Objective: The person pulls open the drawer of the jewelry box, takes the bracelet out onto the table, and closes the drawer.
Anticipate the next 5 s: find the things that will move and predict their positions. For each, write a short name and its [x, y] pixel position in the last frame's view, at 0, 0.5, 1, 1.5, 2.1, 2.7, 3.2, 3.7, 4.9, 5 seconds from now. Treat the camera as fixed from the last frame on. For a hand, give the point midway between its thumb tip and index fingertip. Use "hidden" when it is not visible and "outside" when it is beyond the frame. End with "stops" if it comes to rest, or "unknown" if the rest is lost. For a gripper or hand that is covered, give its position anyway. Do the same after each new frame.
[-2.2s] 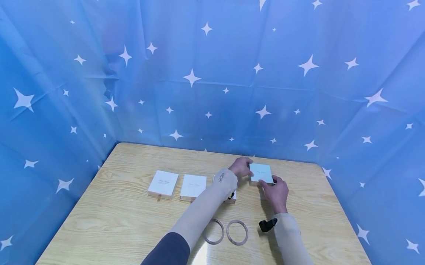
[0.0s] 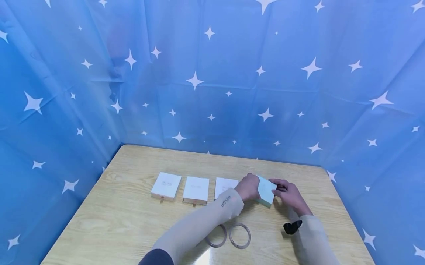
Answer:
right hand: [277, 185] [276, 186] [275, 186] [280, 186] [282, 195] [281, 197] [282, 197] [285, 198] [298, 200] [298, 200]

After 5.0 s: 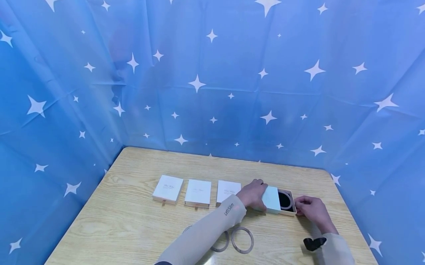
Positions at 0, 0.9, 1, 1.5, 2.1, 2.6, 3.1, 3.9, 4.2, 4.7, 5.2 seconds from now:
right hand: [302, 204] [307, 204] [307, 203] [302, 194] [289, 199] [287, 200] [287, 200] [285, 200] [286, 200] [286, 199] [291, 197]

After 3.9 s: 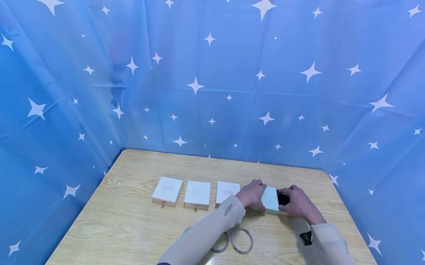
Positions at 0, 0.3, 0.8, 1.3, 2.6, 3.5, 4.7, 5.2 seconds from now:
grayish bangle bracelet: [285, 200] [285, 199] [285, 199] [289, 197] [279, 224] [272, 243] stops
right hand: [284, 200] [284, 200] [284, 200] [290, 198] [276, 223] [270, 246] [296, 194] [305, 192]

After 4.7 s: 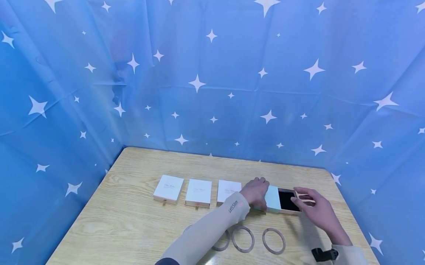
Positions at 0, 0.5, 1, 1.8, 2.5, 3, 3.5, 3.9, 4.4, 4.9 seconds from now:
right hand: [298, 193] [307, 191] [306, 201] [306, 203] [304, 202] [297, 201] [295, 201] [294, 201] [292, 200] [290, 201]

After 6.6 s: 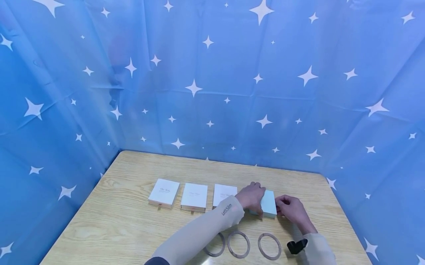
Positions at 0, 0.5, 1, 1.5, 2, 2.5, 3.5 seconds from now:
left hand: [270, 205] [273, 198] [267, 198] [265, 205] [264, 206] [259, 203] [257, 198]
right hand: [281, 202] [283, 192] [281, 187] [276, 192] [276, 193] [279, 197] [280, 209]

